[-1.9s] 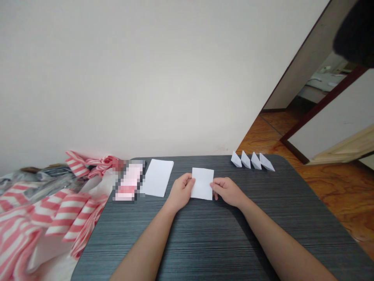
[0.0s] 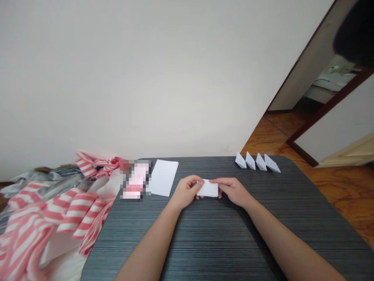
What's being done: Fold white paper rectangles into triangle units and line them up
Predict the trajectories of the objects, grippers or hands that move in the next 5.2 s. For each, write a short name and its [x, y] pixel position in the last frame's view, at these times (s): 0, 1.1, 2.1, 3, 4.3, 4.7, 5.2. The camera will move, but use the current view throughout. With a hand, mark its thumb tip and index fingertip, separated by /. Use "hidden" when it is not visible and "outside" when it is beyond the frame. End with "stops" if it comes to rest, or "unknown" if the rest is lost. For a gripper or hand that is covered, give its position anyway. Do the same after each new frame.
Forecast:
folded white paper: [208, 188] [206, 182] [207, 183] [209, 185] [209, 190] [209, 196] [209, 194]
left hand: [203, 183]/[204, 183] [201, 180]/[202, 184] [202, 181]/[202, 184] [204, 182]/[203, 185] [207, 186]/[207, 186] [209, 187]/[211, 191] [206, 185]/[206, 191]
right hand: [218, 185]/[210, 183] [214, 184]/[210, 178] [214, 183]/[214, 188] [216, 181]/[215, 186] [215, 183]/[216, 192] [213, 187]/[215, 197] [214, 186]/[219, 196]

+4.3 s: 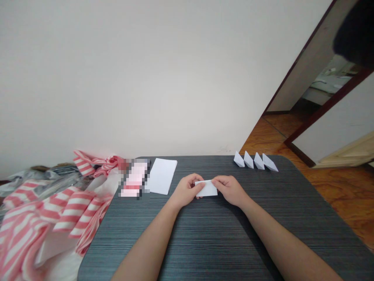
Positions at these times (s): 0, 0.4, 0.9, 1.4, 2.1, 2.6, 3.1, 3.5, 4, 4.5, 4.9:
left hand: [205, 184]/[205, 184] [207, 185]/[209, 189] [204, 183]/[204, 189] [200, 179]/[202, 186] [202, 180]/[203, 184] [202, 179]/[204, 183] [198, 177]/[201, 181] [200, 178]/[202, 182] [200, 178]/[203, 182] [204, 183]/[205, 187] [207, 186]/[205, 187]
right hand: [213, 181]/[214, 190] [211, 185]/[213, 195] [212, 184]/[216, 194] [215, 181]/[217, 191] [216, 178]/[216, 187] [214, 181]/[215, 191] [213, 184]/[209, 178] [213, 186]/[210, 179] [212, 187]/[210, 178] [213, 183]/[214, 186] [213, 182]/[212, 180]

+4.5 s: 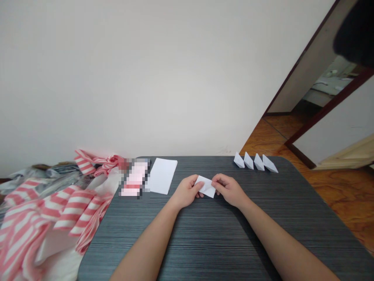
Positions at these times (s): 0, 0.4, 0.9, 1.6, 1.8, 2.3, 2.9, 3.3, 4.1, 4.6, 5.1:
left hand: [204, 183]/[205, 187] [207, 186]/[205, 188] [205, 184]/[204, 187] [204, 183]/[203, 188] [204, 183]/[202, 187] [204, 184]/[204, 188] [206, 185]/[205, 190] [208, 188]/[207, 188] [206, 186]/[205, 187] [203, 183]/[204, 176] [200, 179]/[205, 176]
right hand: [213, 184]/[214, 186] [213, 182]/[212, 181] [213, 183]/[211, 189] [213, 183]/[213, 191] [213, 183]/[213, 191] [211, 187]/[213, 193] [210, 188]/[212, 194] [210, 188]/[212, 193] [213, 184]/[216, 192] [214, 181]/[211, 188] [214, 184]/[209, 186]

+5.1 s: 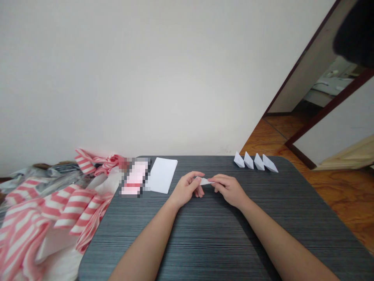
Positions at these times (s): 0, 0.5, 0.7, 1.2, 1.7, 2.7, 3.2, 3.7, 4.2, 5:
folded white paper: [205, 181] [206, 182] [205, 183] [203, 183] [203, 184] [202, 183] [202, 183] [202, 183] [203, 185] [204, 189]
left hand: [200, 178]/[205, 176] [205, 183]/[206, 181] [205, 183]/[206, 187] [204, 181]/[207, 186] [202, 179]/[206, 186] [204, 181]/[205, 185] [204, 181]/[205, 186] [204, 182]/[205, 187] [206, 184]/[206, 189] [208, 188]/[208, 193]
right hand: [214, 183]/[209, 185] [213, 184]/[210, 187] [212, 184]/[211, 190] [213, 184]/[206, 181] [211, 188]/[204, 181] [212, 186]/[211, 192] stops

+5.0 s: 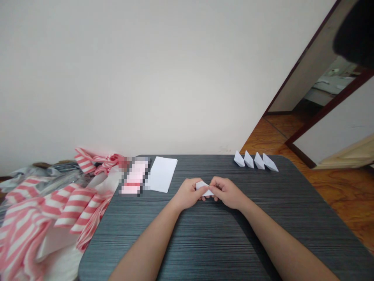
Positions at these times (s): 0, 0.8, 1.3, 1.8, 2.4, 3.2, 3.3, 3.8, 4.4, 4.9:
left hand: [209, 188]/[208, 193] [205, 184]/[206, 193] [203, 180]/[204, 191] [200, 179]/[203, 187] [201, 179]/[204, 184] [203, 181]/[204, 179] [202, 181]/[204, 179] [202, 181]/[205, 180] [207, 185]/[209, 181] [207, 186]/[204, 185]
right hand: [210, 188]/[212, 193] [209, 189]/[211, 193] [211, 188]/[213, 193] [212, 185]/[214, 191] [213, 183]/[216, 189] [215, 183]/[214, 186] [215, 184]/[212, 182] [213, 186]/[210, 181] [215, 181]/[211, 180] [212, 182]/[215, 185]

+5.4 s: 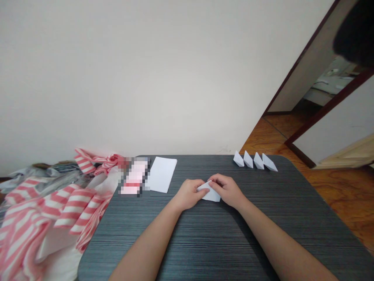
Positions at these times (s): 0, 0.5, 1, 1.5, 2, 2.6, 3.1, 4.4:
folded white paper: [210, 192] [210, 190] [209, 187] [207, 182] [205, 186] stops
left hand: [208, 190]/[207, 193] [207, 189]/[206, 191] [205, 183]/[204, 191] [201, 178]/[205, 185] [204, 183]/[205, 186] [203, 182]/[203, 185] [204, 183]/[206, 186] [206, 186]/[205, 185]
right hand: [211, 183]/[209, 185] [211, 183]/[210, 186] [212, 182]/[215, 191] [214, 180]/[214, 189] [212, 182]/[211, 192] [211, 191]/[208, 188] [212, 185]/[212, 189] [210, 189]/[207, 179]

